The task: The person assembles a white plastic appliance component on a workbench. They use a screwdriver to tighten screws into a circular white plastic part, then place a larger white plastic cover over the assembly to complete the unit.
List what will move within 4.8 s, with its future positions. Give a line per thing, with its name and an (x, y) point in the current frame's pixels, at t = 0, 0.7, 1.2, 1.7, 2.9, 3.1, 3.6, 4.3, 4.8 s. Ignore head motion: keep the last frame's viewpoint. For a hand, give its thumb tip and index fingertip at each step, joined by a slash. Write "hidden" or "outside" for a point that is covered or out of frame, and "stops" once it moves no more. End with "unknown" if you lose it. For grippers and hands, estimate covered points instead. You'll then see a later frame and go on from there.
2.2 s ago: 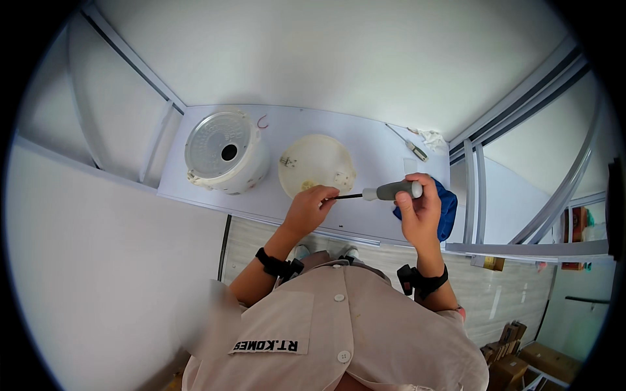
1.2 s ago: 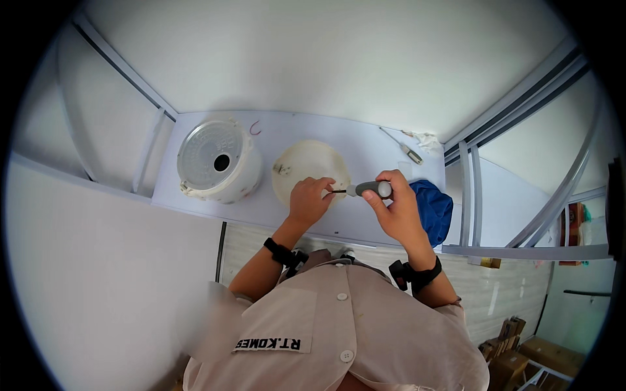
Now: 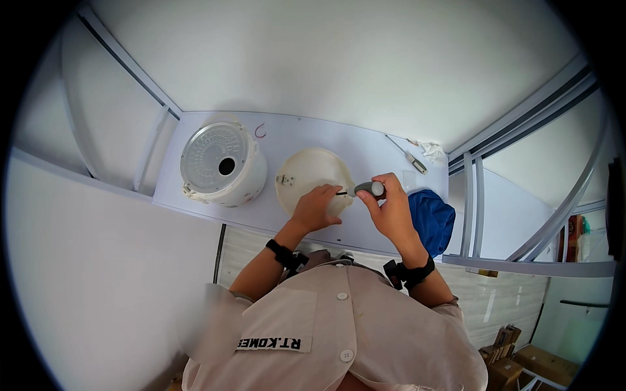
large gray-handled screwdriver: (359, 191) (356, 205) (355, 197) stops
right hand: (357, 194)/(373, 179) (350, 214)/(366, 196) (364, 204)/(374, 189) (365, 202)/(375, 188) (365, 204)/(377, 193) (357, 200)/(370, 188) (358, 201)/(370, 188) (359, 201)/(374, 200) (354, 209)/(364, 199)

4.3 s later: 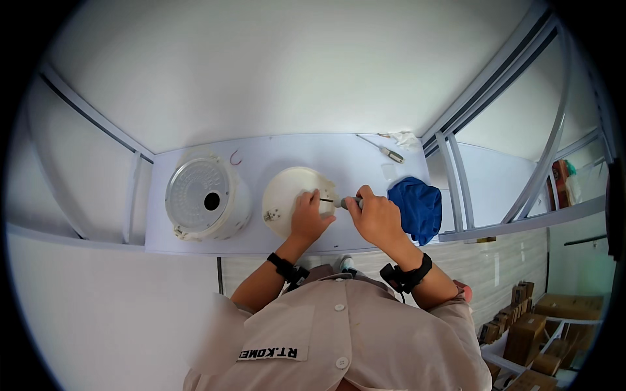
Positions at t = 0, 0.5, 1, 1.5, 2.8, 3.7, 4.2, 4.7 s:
large gray-handled screwdriver: (343, 203) (340, 204) (363, 204) (399, 208) (312, 203) (312, 203) (312, 203) hidden
round white plastic cooker lid: (298, 201) (297, 202) (298, 202) (295, 197) (294, 231) (261, 253) (270, 259) (253, 259)
left hand: (332, 218)/(316, 191) (331, 219)/(316, 191) (331, 219)/(317, 191) (324, 221)/(321, 196) (267, 251)/(248, 233) (234, 275)/(208, 258) (262, 310)/(232, 297) (251, 307)/(214, 292)
right hand: (347, 205)/(361, 201) (344, 214)/(351, 202) (367, 204)/(376, 198) (402, 209)/(407, 201) (327, 224)/(328, 203) (298, 266)/(312, 225) (293, 250)/(299, 216) (283, 256)/(292, 213)

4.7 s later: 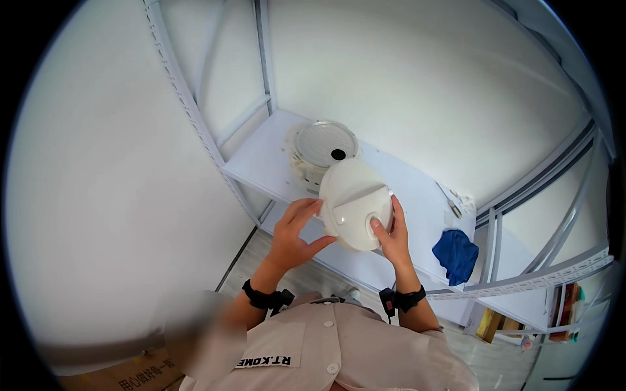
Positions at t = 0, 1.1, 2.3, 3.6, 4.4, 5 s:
round white plastic cooker lid: (356, 204) (327, 145) (329, 147) (329, 147) (332, 151) (333, 153)
white rice cooker body: (323, 152) (323, 152) (329, 183) (329, 186) hidden hidden
left hand: (333, 239)/(322, 201) (310, 182)/(292, 158) (309, 183)/(293, 157) (306, 179)/(292, 154) (312, 165)/(294, 146) (310, 159)/(296, 147)
right hand: (372, 220)/(390, 197) (345, 162)/(356, 136) (348, 148)/(351, 127) (349, 151)/(354, 131) (355, 147)/(356, 133) (356, 147)/(357, 137)

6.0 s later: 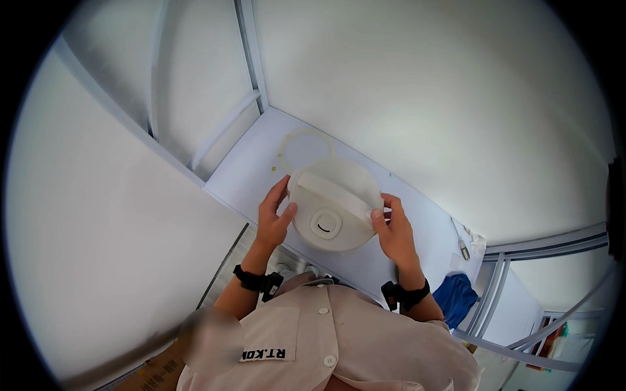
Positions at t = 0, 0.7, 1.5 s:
left hand: (295, 203)/(286, 176) (279, 191)/(284, 175) (279, 206)/(282, 199)
right hand: (373, 209)/(382, 196) (398, 229)/(395, 223) (374, 259)/(369, 254)

